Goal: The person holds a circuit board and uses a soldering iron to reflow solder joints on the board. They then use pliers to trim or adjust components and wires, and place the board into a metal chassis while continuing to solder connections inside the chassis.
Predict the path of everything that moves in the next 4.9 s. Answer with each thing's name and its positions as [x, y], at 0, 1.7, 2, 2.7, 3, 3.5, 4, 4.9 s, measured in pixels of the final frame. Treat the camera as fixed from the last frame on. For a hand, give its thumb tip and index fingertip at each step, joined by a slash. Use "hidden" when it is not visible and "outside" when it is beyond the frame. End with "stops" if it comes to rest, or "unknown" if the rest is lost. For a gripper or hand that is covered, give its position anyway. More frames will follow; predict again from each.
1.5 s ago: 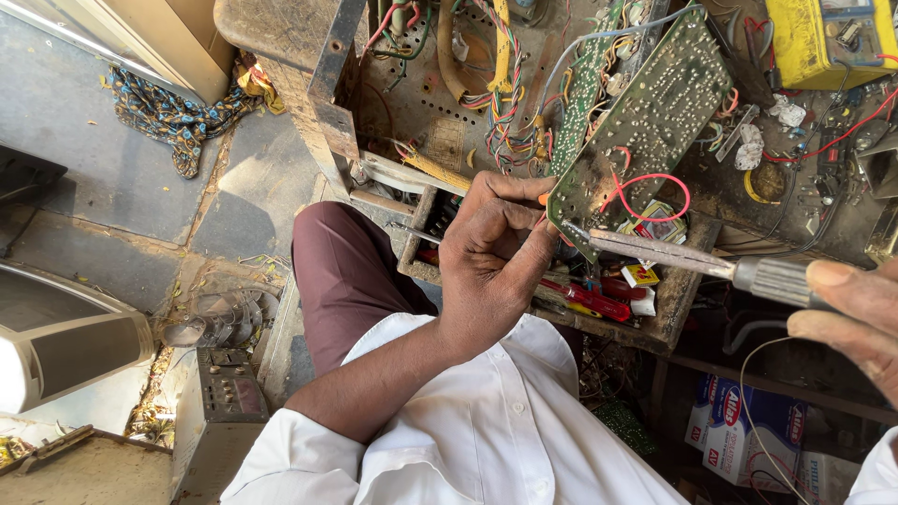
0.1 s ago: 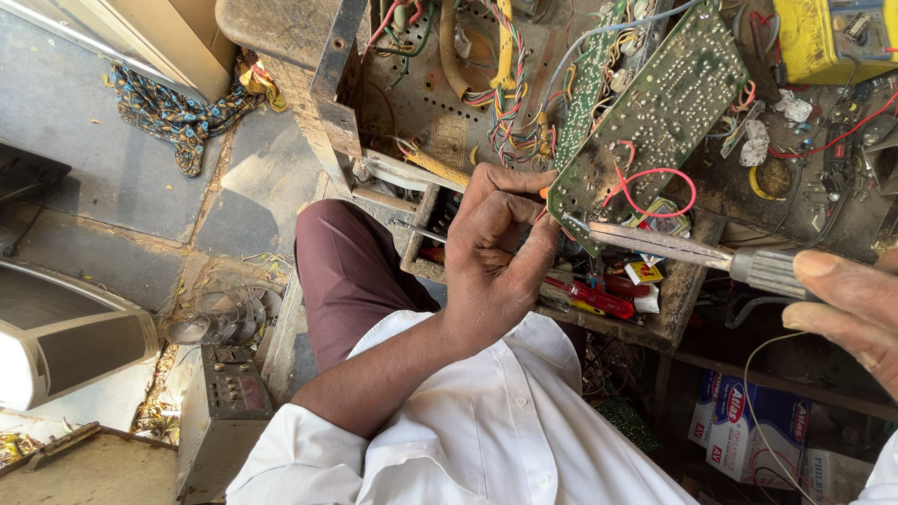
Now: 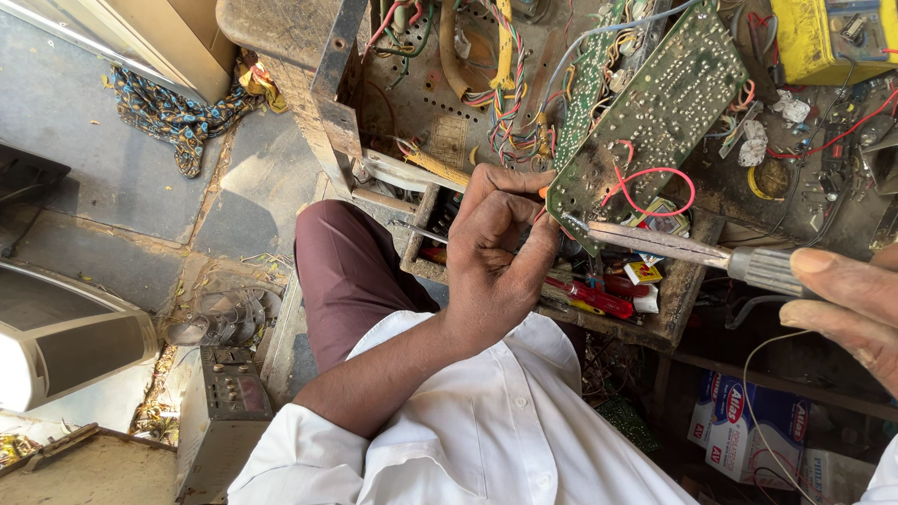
wide green and tan circuit board: [648, 125] [642, 121] [645, 117] [644, 117] [645, 117] [644, 118] [619, 135] [637, 123]
soldering iron with grey handle: [732, 262] [745, 253] [721, 261] [705, 259] [709, 260] [850, 251] outside outside
left hand: [551, 217]/[544, 227] [552, 216]/[558, 210] [553, 213]/[556, 213] [550, 210]/[552, 211] [547, 205]/[546, 212] [537, 200]/[540, 209] [494, 204]/[499, 214] [497, 206]/[501, 214]
right hand: [837, 314]/[812, 265] [859, 297]/[846, 264] [831, 329]/[818, 285] [781, 326]/[785, 265] [772, 318]/[786, 270] unknown

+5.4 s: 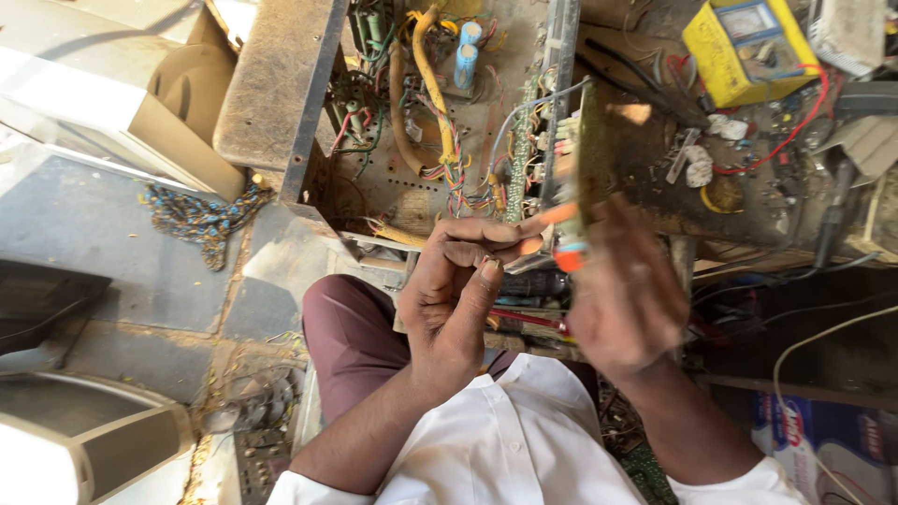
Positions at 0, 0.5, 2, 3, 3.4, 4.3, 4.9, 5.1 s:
wide green and tan circuit board: [582, 175] [802, 156] [818, 219] [613, 132] [638, 127] [620, 149] [619, 139] [616, 139]
left hand: [489, 262]/[503, 245] [428, 234]/[436, 218] [663, 166]/[653, 127] [606, 160]/[604, 138] [605, 168]/[612, 144] [584, 186]/[577, 184] [597, 160]/[590, 163] [587, 163]/[583, 168]
right hand: [586, 252]/[604, 221] outside [897, 298]/outside [585, 221]/[634, 129] [594, 201]/[637, 120] [580, 188]/[651, 111] [588, 185]/[650, 103] [586, 183]/[648, 101]

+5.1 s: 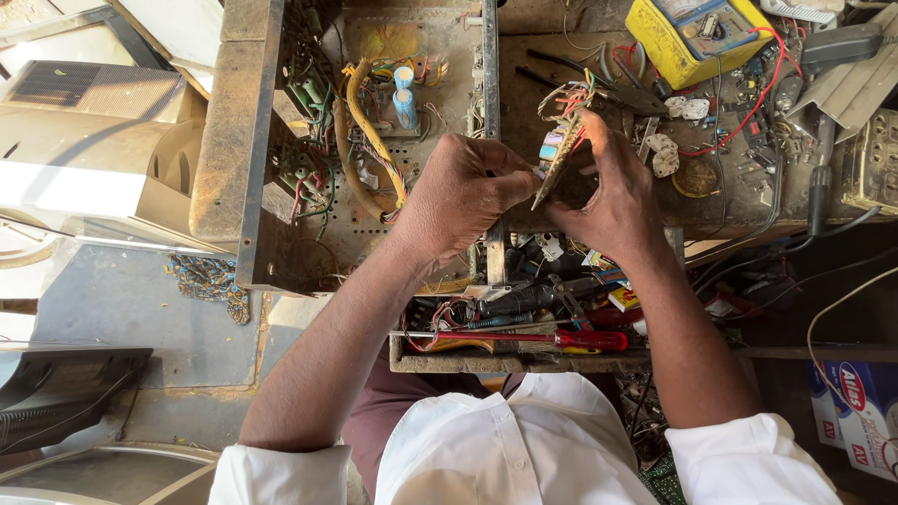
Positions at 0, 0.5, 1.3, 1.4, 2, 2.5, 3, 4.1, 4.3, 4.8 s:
wide green and tan circuit board: [561, 151] [551, 142] [567, 168] [575, 135] [548, 113] [551, 112] [560, 120] [567, 126] stops
blue-handled cutting pliers: [568, 302] [574, 301] [582, 301] [574, 301] [585, 301] [514, 299] [591, 209] [600, 209] [600, 207] [594, 251]
left hand: [531, 184]/[532, 188] [524, 185]/[521, 180] [548, 170]/[532, 163] [560, 169]/[556, 167] [556, 150]/[559, 158] [552, 151]/[556, 147] [566, 164]/[564, 154] [565, 180]/[573, 165] [559, 188]/[571, 173] [562, 174]/[558, 164]
right hand: [549, 194]/[585, 109] [544, 202]/[583, 112] [583, 325]/[599, 307] [567, 321]/[582, 308] [608, 337]/[609, 323] [523, 307]/[536, 260] [584, 234]/[572, 216] [586, 225]/[575, 210] [588, 225]/[576, 231] [598, 259]/[568, 258]

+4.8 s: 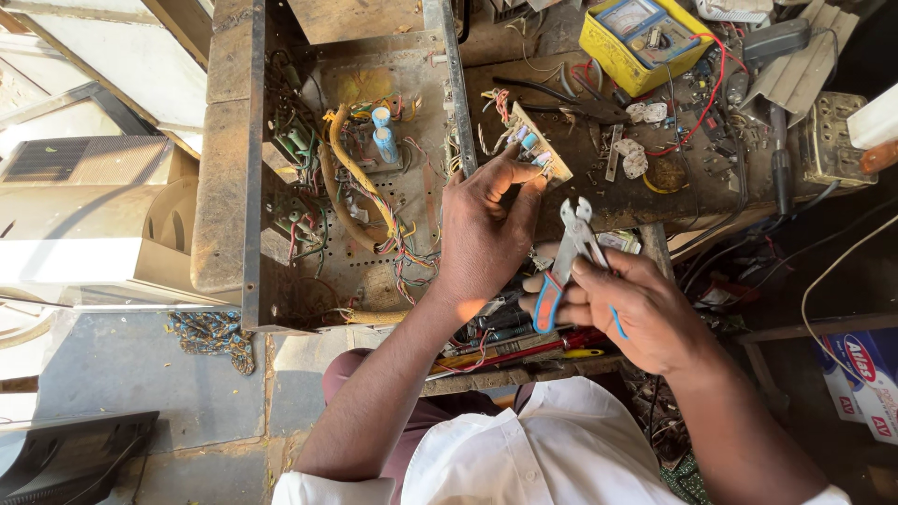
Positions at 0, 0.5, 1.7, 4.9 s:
blue-handled cutting pliers: [575, 252] [578, 216] [560, 289] [555, 319]
left hand: [538, 186]/[533, 177] [540, 184]/[531, 179] [519, 182]/[525, 183] [230, 212]/[235, 249]
right hand: [584, 261]/[556, 264] [569, 235]/[558, 228] [555, 299]/[557, 278] unknown

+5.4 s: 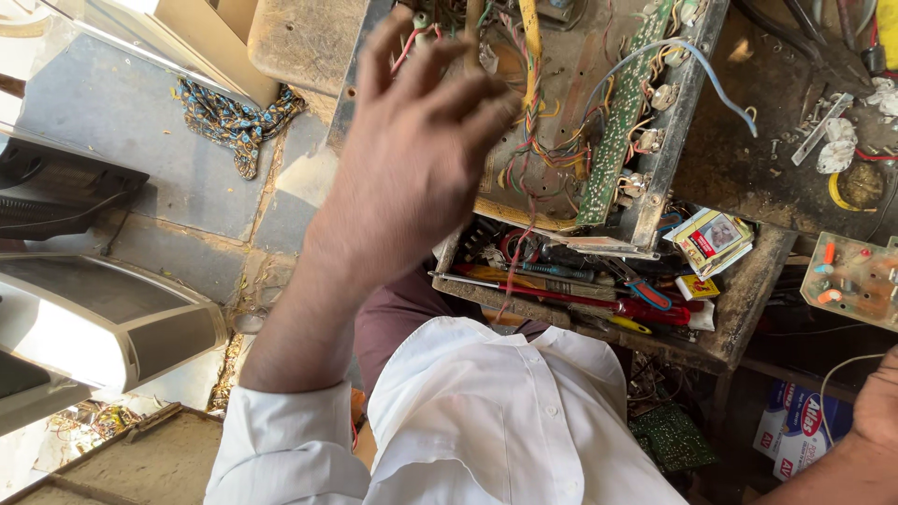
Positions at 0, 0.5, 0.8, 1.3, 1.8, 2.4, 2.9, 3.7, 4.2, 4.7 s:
wide green and tan circuit board: hidden hidden outside outside outside outside outside outside outside [823, 122]
narrow green circuit board: [620, 119] [620, 119] [620, 119] [620, 119] [620, 119] [620, 119] [629, 109] [608, 93] [604, 98] [599, 114]
twisted red wire bundle: [519, 245] [519, 245] [512, 253] [431, 82] [478, 134] [472, 146] [547, 143] [504, 108] [452, 169] [446, 189]
left hand: [487, 144]/[515, 108] [534, 314]/[499, 211] [530, 297]/[521, 233] [506, 175]/[513, 101] [520, 201]/[545, 110] [517, 207]/[530, 128] [628, 207]/[578, 144] [556, 168]/[539, 73] [552, 172]/[527, 86] [564, 178]/[530, 89]

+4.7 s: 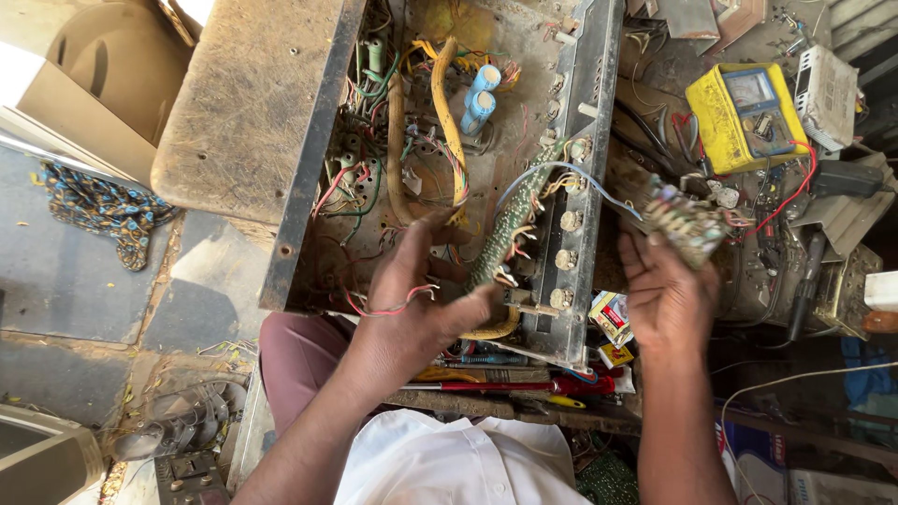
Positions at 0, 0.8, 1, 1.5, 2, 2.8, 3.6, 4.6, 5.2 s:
wide green and tan circuit board: [685, 222] [642, 233] [656, 224] [656, 229] [662, 216] stops
soldering iron with grey handle: [810, 274] [810, 274] [810, 274] [810, 274] [810, 274] [810, 274] [810, 274] [810, 274] [790, 296]
open metal chassis: [442, 154] [442, 154] [442, 154] [442, 154] [446, 168] [441, 149] [456, 205] [453, 214] [452, 213]
twisted red wire bundle: [382, 306] [358, 322] [335, 341] stops
left hand: [496, 292]/[454, 210] [442, 442]/[459, 335] [406, 502]/[425, 355] [527, 206]/[551, 131] [561, 187]/[569, 146] [404, 39]/outside [344, 179]/[324, 105] [572, 181]/[563, 175] [554, 178]/[546, 175]
right hand: [658, 237]/[671, 213] [671, 259]/[635, 255] [680, 253]/[643, 252] [644, 244]/[662, 247] [517, 349]/[585, 309] [521, 354]/[578, 314] [585, 324]/[654, 277] [772, 365]/[826, 370] [761, 337]/[786, 336]

